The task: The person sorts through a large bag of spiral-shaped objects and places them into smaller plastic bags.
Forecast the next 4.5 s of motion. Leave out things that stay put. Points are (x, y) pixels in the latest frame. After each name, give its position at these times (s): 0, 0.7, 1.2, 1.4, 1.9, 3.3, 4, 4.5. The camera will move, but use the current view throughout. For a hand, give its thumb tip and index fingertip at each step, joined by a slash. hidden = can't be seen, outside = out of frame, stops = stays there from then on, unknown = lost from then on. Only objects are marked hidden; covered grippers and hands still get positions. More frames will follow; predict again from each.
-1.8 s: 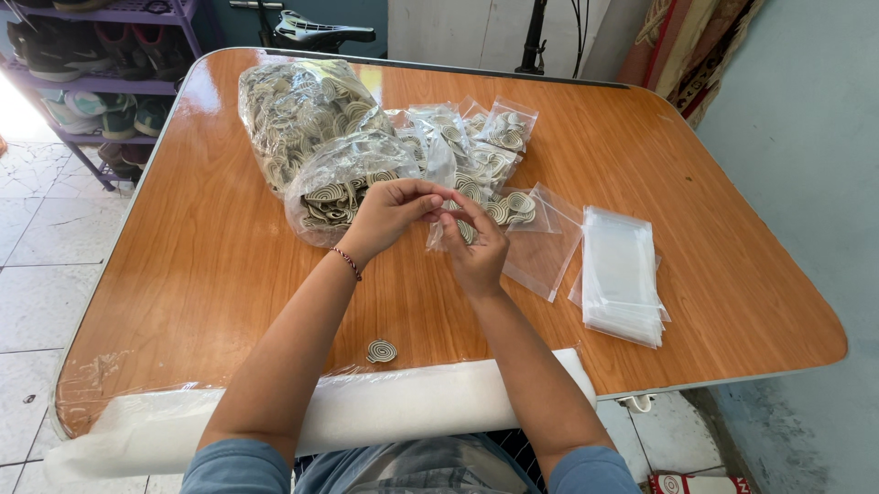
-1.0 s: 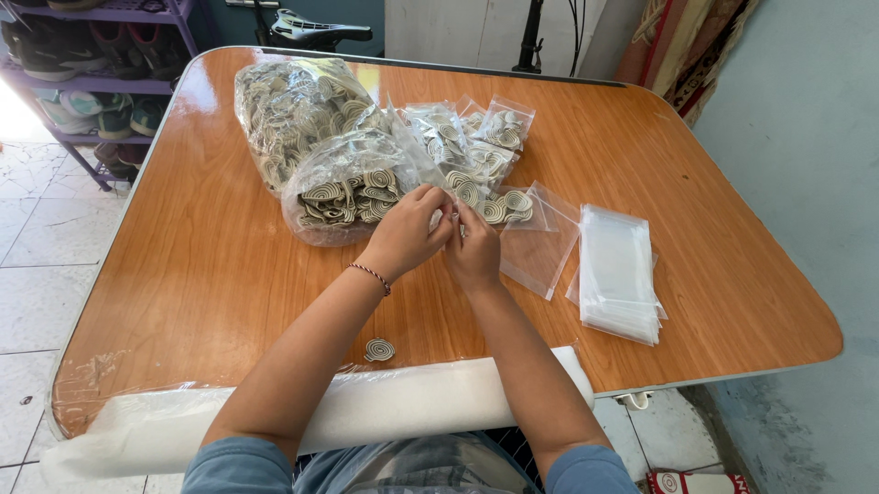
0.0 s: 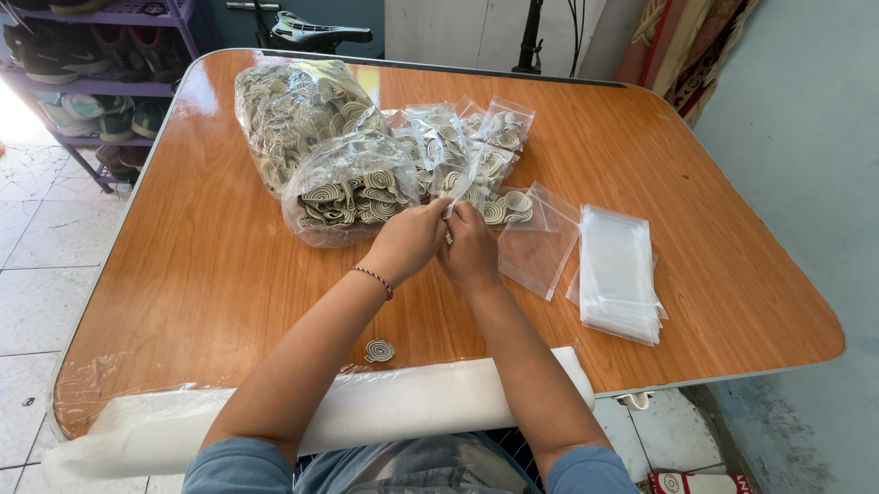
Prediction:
small clear zip bag: (463, 182) (470, 180) (445, 177) (443, 176) (461, 180) (460, 184) (447, 162) (431, 185)
left hand: (441, 223)/(449, 209) (434, 229)/(440, 222) (437, 227)/(440, 224) (437, 226)/(438, 225) (436, 216)/(442, 212) (435, 223)/(432, 223) (447, 218)/(443, 212) (399, 168)/(388, 140)
right hand: (437, 225)/(445, 225) (436, 232)/(441, 232) (439, 232)/(444, 234) (439, 232)/(444, 232) (438, 232)/(445, 230) (438, 230)/(447, 236) (448, 215)/(456, 170) (477, 199)/(478, 189)

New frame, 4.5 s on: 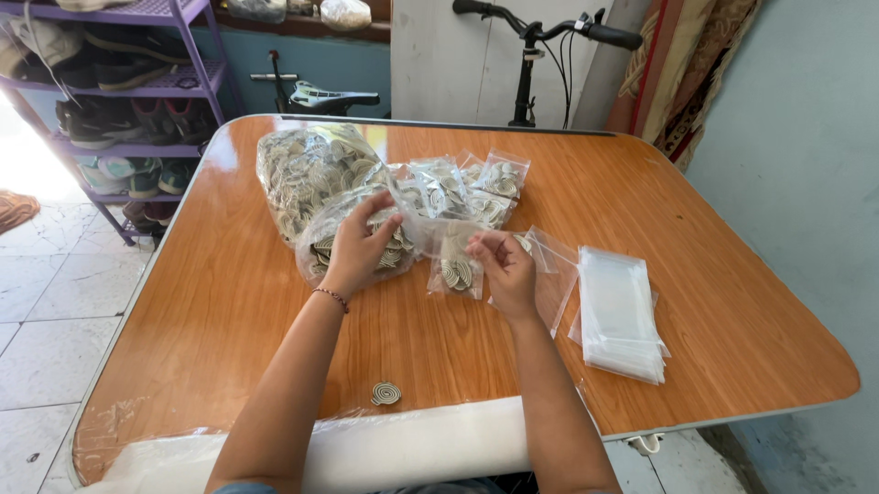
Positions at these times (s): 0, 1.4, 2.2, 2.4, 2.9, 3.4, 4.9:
small clear zip bag: (433, 233) (424, 240) (420, 235) (427, 233) (425, 226) (419, 230) (410, 235)
left hand: (403, 219)/(393, 195) (392, 239)/(385, 235) (383, 239)/(379, 235) (391, 239)/(387, 222) (386, 225)/(382, 217) (379, 223)/(374, 216) (375, 219)/(372, 213)
right hand: (475, 245)/(476, 236) (461, 248)/(473, 252) (465, 243)/(474, 242) (471, 242)/(476, 238) (471, 242)/(471, 242) (460, 248)/(460, 241) (453, 253)/(450, 265)

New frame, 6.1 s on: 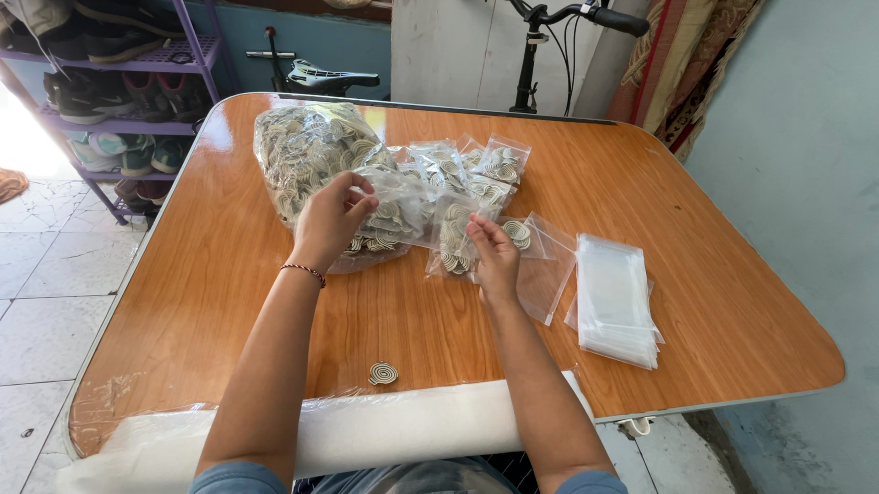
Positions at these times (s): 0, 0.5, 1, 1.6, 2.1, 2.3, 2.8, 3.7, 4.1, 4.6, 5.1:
small clear zip bag: (420, 213) (419, 208) (410, 208) (438, 216) (432, 210) (430, 208) (430, 211) (434, 215) (450, 214) (440, 208) (430, 203)
left hand: (375, 206)/(372, 195) (378, 199)/(373, 191) (369, 194)/(370, 190) (442, 245)/(441, 237) (439, 239)/(440, 228) (437, 236)/(440, 231) (431, 235)/(434, 235) (439, 240)/(436, 234) (437, 235)/(443, 235) (395, 208)/(404, 199) (382, 195)/(381, 190)
right hand: (471, 225)/(474, 215) (469, 225)/(478, 207) (455, 235)/(454, 233) (444, 237)/(442, 234) (440, 240)/(442, 236) (437, 244)/(441, 237) (437, 241)/(438, 235) (447, 238)/(446, 242) (463, 234)/(461, 239) (473, 228)/(491, 215) (473, 224)/(485, 222)

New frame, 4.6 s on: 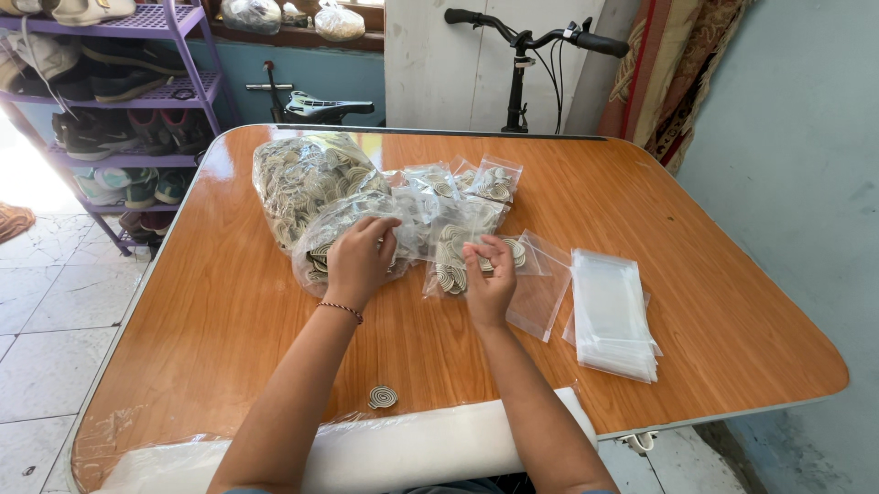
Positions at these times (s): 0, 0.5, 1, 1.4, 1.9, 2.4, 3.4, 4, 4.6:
small clear zip bag: (433, 231) (423, 226) (420, 231) (419, 234) stops
left hand: (389, 233)/(397, 223) (376, 220)/(375, 216) (364, 219)/(371, 213) (382, 224)/(371, 214) (369, 230)/(367, 234) (359, 213)/(365, 217) (374, 226)/(380, 212) (374, 221)/(374, 216) (372, 225)/(371, 223)
right hand: (466, 250)/(483, 236) (466, 245)/(477, 243) (458, 250)/(463, 246) (452, 254)/(461, 235) (442, 266)/(446, 257) (445, 266)/(447, 259) (468, 252)/(458, 233) (463, 258)/(458, 231) (464, 263)/(448, 248)

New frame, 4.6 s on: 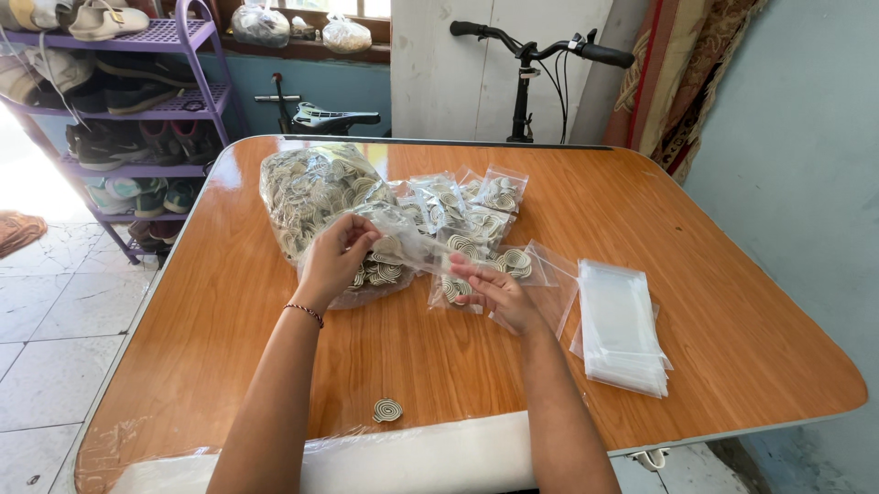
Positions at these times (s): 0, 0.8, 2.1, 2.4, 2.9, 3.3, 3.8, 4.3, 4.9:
small clear zip bag: (420, 250) (431, 248) (421, 264) (421, 295) (416, 305) (391, 309) (386, 315) (382, 319) (365, 340)
left hand: (378, 237)/(377, 235) (369, 223)/(382, 226) (356, 251)/(365, 246) (413, 349)/(410, 264) (431, 339)/(423, 288) (415, 343)/(416, 277) (434, 341)/(422, 293) (434, 335)/(420, 296) (414, 357)/(395, 310)
right hand: (469, 275)/(453, 261) (457, 278)/(453, 269) (456, 289)/(452, 276) (414, 323)/(417, 308) (419, 329)/(410, 325) (431, 304)/(413, 306) (428, 320)/(429, 292) (434, 318)/(429, 296) (413, 309)/(410, 304)

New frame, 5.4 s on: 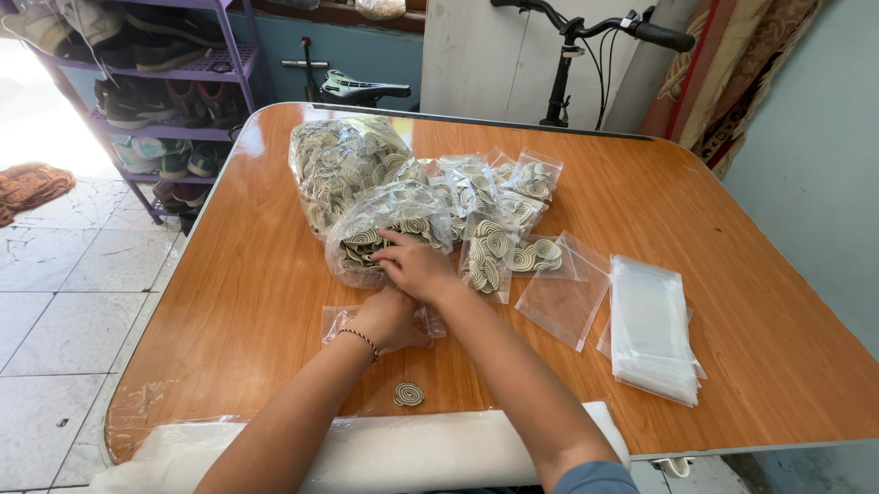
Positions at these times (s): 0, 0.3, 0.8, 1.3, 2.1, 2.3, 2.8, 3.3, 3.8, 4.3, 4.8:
small clear zip bag: (383, 325) (383, 321) (412, 286) (410, 276) (413, 277) (413, 272) (453, 252) (444, 258) (437, 253) (454, 253) (463, 255)
striped spiral snack: hidden hidden (491, 249) (472, 263) (457, 270) (454, 272) (445, 276) (433, 280) (427, 279) (436, 268) (440, 271)
left hand: (432, 341)/(409, 310) (430, 346)/(411, 309) (458, 306)/(429, 241) (454, 297)/(424, 231) (458, 295)/(422, 231) (462, 304)/(422, 230) (447, 280)/(446, 262) (445, 281)/(443, 255) (439, 283)/(435, 248) (444, 288)/(444, 254) (447, 296)/(447, 259)
right hand: (382, 265)/(373, 262) (368, 252)/(356, 248) (479, 257)/(486, 227) (472, 267)/(475, 233) (454, 284)/(450, 262) (450, 287)/(449, 279) (497, 258)/(492, 228) (455, 277)/(457, 263) (453, 281)/(452, 269) (455, 282)/(462, 263) (457, 283)/(451, 263)

